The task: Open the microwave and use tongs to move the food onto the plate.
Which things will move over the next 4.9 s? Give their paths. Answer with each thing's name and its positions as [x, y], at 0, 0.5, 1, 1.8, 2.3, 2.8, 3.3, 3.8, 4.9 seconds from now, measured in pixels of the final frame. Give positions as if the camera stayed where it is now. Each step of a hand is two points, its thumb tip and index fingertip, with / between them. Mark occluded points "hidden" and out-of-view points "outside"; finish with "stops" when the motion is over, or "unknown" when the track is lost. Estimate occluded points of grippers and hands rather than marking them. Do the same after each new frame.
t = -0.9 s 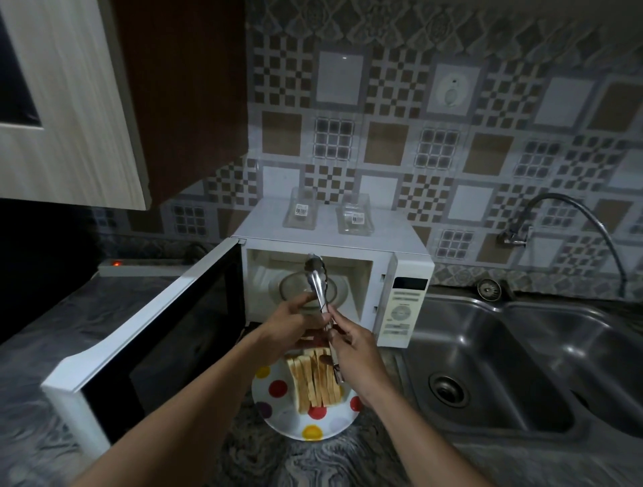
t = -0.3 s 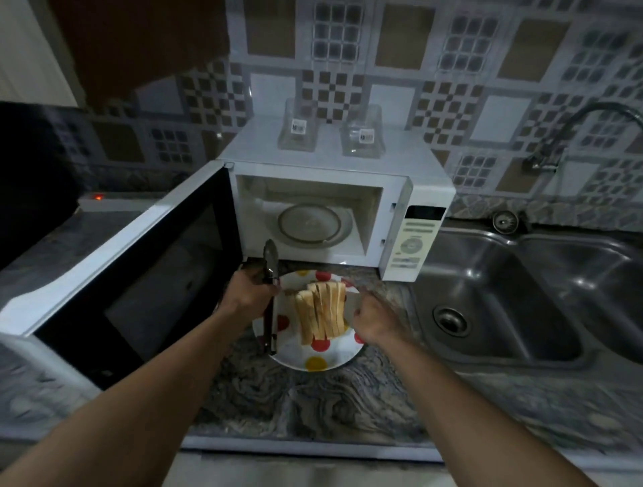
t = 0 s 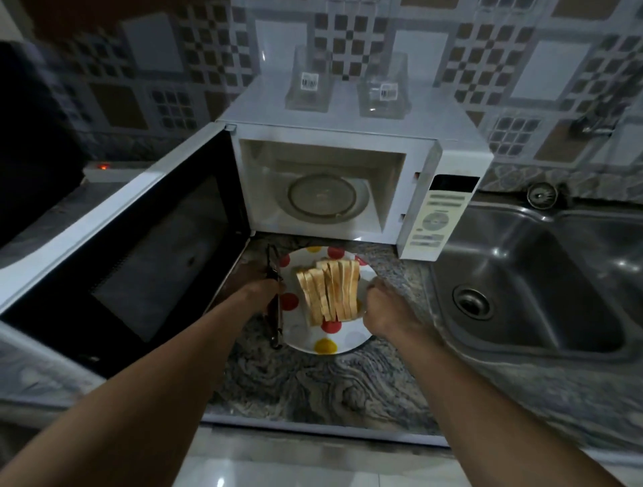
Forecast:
metal tongs: [273, 298] [285, 299] [283, 301] [287, 295] [247, 362] outside outside outside [14, 278]
polka-dot plate with bread slices: [323, 300] [321, 300] [322, 304] [335, 312] [316, 401] outside outside outside [54, 289]
left hand: [281, 291]/[282, 293] [288, 273]/[274, 278] [277, 295]/[271, 285] [277, 303]/[280, 273] [221, 370]/[245, 315] outside outside outside [10, 279]/[21, 263]
right hand: [372, 306]/[373, 289] [372, 304]/[372, 299] [365, 300]/[363, 281] [389, 322]/[397, 291] [400, 422]/[409, 343] outside outside outside [98, 290]/[107, 274]

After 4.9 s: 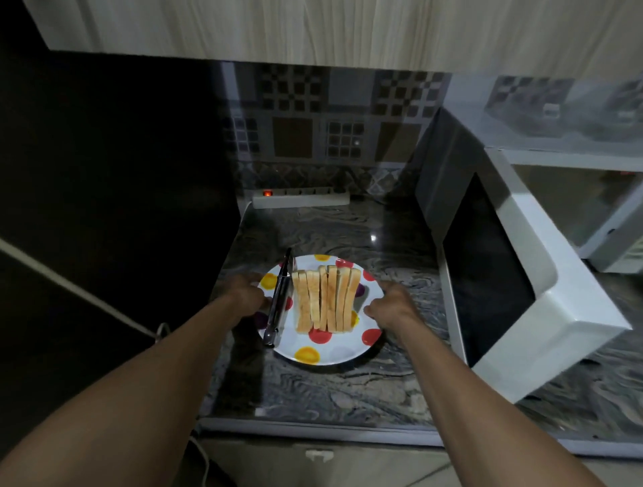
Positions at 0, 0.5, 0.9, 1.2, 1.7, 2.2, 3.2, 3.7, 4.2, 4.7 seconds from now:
polka-dot plate with bread slices: [320, 308] [320, 302] [319, 301] [317, 292] [317, 292] [317, 292] [317, 292] [317, 292] [317, 292] hidden
white microwave door with dark window: [494, 271] [494, 271] [494, 271] [494, 271] [494, 271] [482, 282] [575, 247] [554, 220] [534, 216] [541, 215]
left hand: [271, 301]/[262, 285] [267, 291]/[274, 283] [271, 293]/[272, 282] [278, 280]/[266, 276] [350, 213]/[349, 223] [523, 209]/[524, 190] [636, 206]/[619, 168] [625, 168]/[585, 134] [609, 160]/[559, 148] [617, 162]/[560, 149]
right hand: [368, 307]/[362, 292] [366, 295]/[361, 290] [365, 293]/[362, 287] [374, 289]/[373, 288] [408, 254]/[437, 202] [520, 289]/[596, 231] outside outside outside outside

